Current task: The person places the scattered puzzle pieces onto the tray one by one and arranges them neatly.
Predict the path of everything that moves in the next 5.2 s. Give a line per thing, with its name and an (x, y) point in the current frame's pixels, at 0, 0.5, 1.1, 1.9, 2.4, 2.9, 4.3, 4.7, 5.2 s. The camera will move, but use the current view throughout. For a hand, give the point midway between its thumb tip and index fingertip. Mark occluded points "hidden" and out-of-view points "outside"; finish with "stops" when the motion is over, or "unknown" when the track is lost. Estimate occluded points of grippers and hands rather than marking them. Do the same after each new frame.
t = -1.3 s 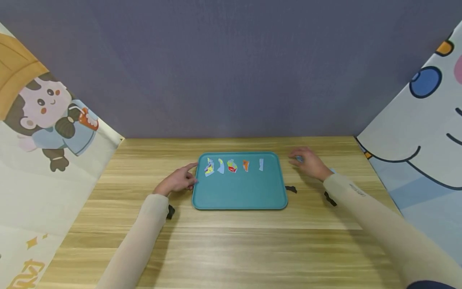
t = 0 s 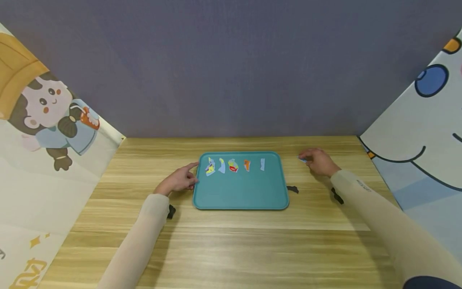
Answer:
light blue patterned puzzle piece: (304, 161) (304, 161) (297, 158) (257, 169) (240, 174) (221, 184) (216, 192) stops
right hand: (306, 160) (305, 161) (299, 160) (258, 171) (240, 178) (222, 188) (225, 180) (246, 173) (274, 170)

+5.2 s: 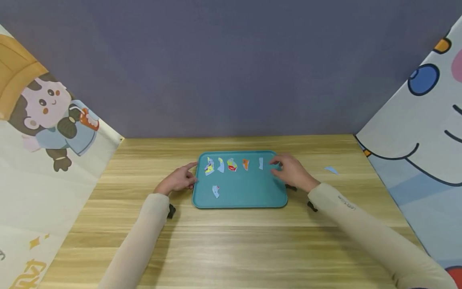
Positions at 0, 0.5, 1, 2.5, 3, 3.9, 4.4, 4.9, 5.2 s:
orange puzzle piece with black back: (292, 188) (292, 188) (291, 187) (278, 175) (258, 178) (235, 191) (233, 196) stops
right hand: (273, 169) (293, 182) (295, 188) (282, 177) (263, 182) (239, 188) (236, 194) stops

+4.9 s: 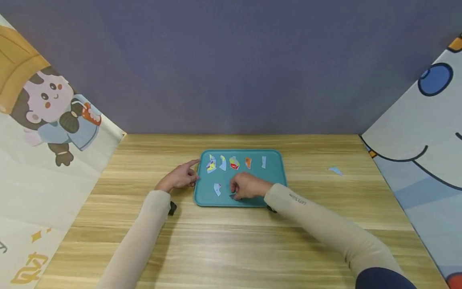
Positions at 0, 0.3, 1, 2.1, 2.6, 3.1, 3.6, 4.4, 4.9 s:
plain light blue puzzle piece: (336, 170) (336, 170) (336, 170) (336, 170) hidden hidden hidden (326, 171) (324, 172)
right hand: (236, 198) (236, 196) (241, 190) (267, 164) (298, 158) (320, 158) (332, 163) (328, 172) (323, 174)

